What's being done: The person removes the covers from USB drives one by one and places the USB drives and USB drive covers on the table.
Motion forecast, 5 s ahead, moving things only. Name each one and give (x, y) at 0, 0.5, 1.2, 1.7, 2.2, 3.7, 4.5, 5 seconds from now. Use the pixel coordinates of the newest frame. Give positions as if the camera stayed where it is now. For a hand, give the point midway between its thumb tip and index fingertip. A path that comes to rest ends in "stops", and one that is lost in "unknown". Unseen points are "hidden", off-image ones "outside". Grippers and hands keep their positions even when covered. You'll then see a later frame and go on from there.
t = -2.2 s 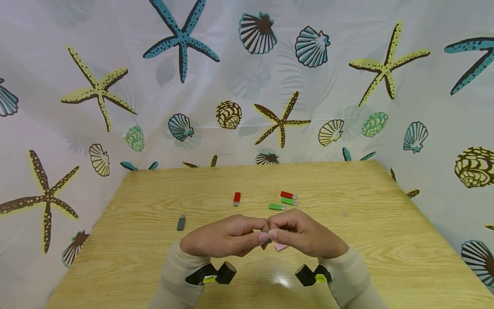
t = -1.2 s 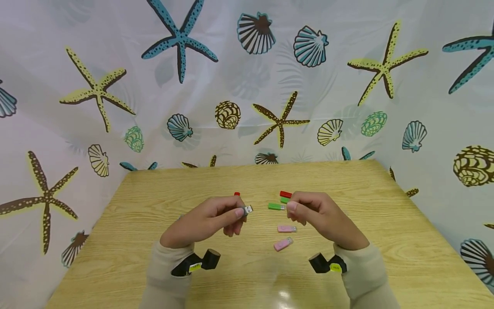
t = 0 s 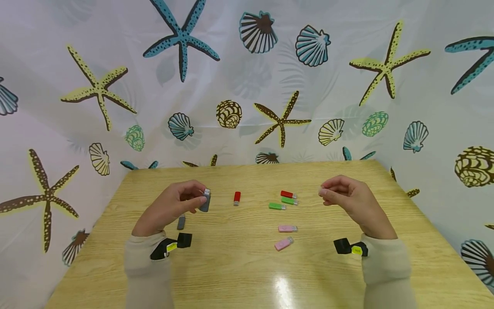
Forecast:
gray USB drive: (205, 201) (197, 203) (193, 207) (193, 217) (191, 221) (187, 223) stops
clear USB cover: (321, 191) (334, 192) (343, 198) (347, 204) (347, 210) (347, 217) stops
left hand: (212, 194) (204, 196) (200, 201) (198, 209) (196, 213) (191, 216) stops
right hand: (319, 188) (331, 189) (340, 194) (345, 200) (344, 207) (345, 216) stops

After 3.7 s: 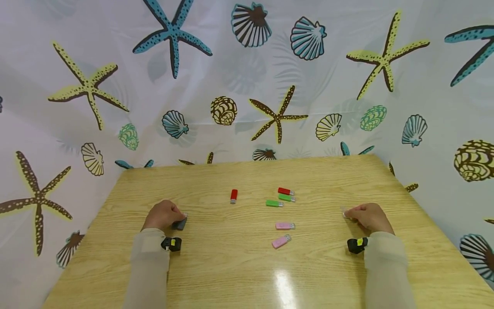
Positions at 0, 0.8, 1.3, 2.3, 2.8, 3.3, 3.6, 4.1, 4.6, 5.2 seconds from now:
pink USB drive: (281, 241) (281, 241) (281, 241) (281, 241) (281, 241) (281, 241) (281, 241) (283, 240) (283, 240) (279, 229)
clear USB cover: (289, 238) (289, 238) (289, 238) (289, 238) (289, 238) (289, 238) (289, 238) (289, 237) (289, 238) (287, 226)
left hand: (187, 215) (186, 216) (185, 215) (221, 208) (250, 215) (267, 224) (273, 230) (283, 236) (283, 236) (278, 228)
right hand: (343, 213) (344, 214) (343, 213) (340, 206) (329, 204) (319, 203) (312, 205) (305, 207) (303, 208) (299, 208)

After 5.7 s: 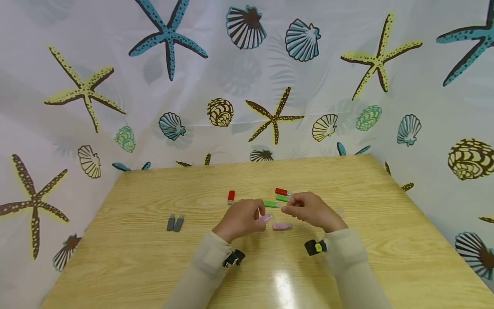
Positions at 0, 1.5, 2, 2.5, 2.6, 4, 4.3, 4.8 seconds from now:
pink USB drive: (265, 219) (261, 211) (262, 212) (257, 216) (257, 216) (258, 230) stops
left hand: (264, 218) (263, 207) (263, 213) (259, 217) (258, 218) (260, 230) (259, 231) (259, 234)
right hand: (285, 208) (267, 214) (267, 214) (262, 216) (262, 216) (268, 229) (265, 230) (263, 233)

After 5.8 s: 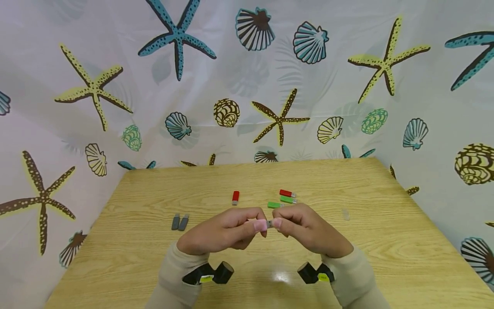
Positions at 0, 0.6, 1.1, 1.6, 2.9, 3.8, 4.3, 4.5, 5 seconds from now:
pink USB drive: (262, 225) (259, 216) (256, 215) (251, 212) (219, 203) (204, 203) (197, 206) (194, 206) (190, 211)
clear USB cover: (274, 223) (276, 213) (273, 212) (279, 207) (319, 191) (338, 192) (340, 194) (341, 197) (345, 204)
left hand: (263, 226) (260, 219) (261, 215) (256, 212) (225, 197) (210, 198) (202, 202) (200, 203) (196, 206)
right hand: (280, 223) (277, 215) (272, 211) (280, 202) (318, 189) (335, 190) (337, 193) (338, 195) (341, 200)

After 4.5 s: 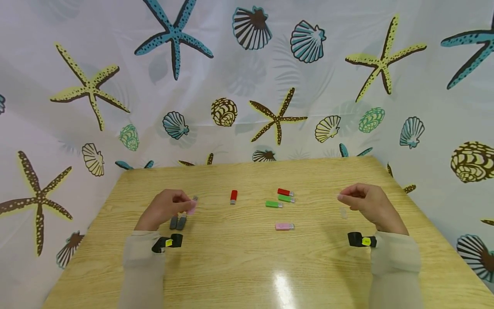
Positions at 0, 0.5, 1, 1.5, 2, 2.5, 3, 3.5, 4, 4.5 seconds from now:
pink USB drive: (192, 206) (188, 210) (189, 216) (189, 216) (189, 219) stops
clear USB cover: (339, 196) (342, 202) (345, 209) (344, 213) (345, 217) (347, 220) stops
left hand: (198, 203) (194, 206) (194, 210) (193, 211) (193, 214) stops
right hand: (336, 194) (338, 199) (341, 205) (341, 210) (343, 214) (345, 219) stops

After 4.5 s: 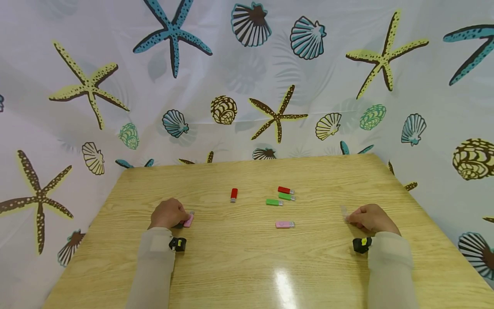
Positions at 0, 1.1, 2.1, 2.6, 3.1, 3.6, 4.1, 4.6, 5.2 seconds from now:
pink USB drive: (285, 224) (285, 224) (285, 224) (285, 224) (285, 224) (279, 220) (268, 218) (266, 218) (267, 213)
left hand: (192, 215) (229, 210) (279, 219) (284, 222) (286, 222) (279, 218) (268, 217) (266, 216) (268, 208)
right hand: (345, 218) (339, 211) (323, 209) (319, 210) (315, 210) (299, 208) (284, 210) (276, 216) (275, 213)

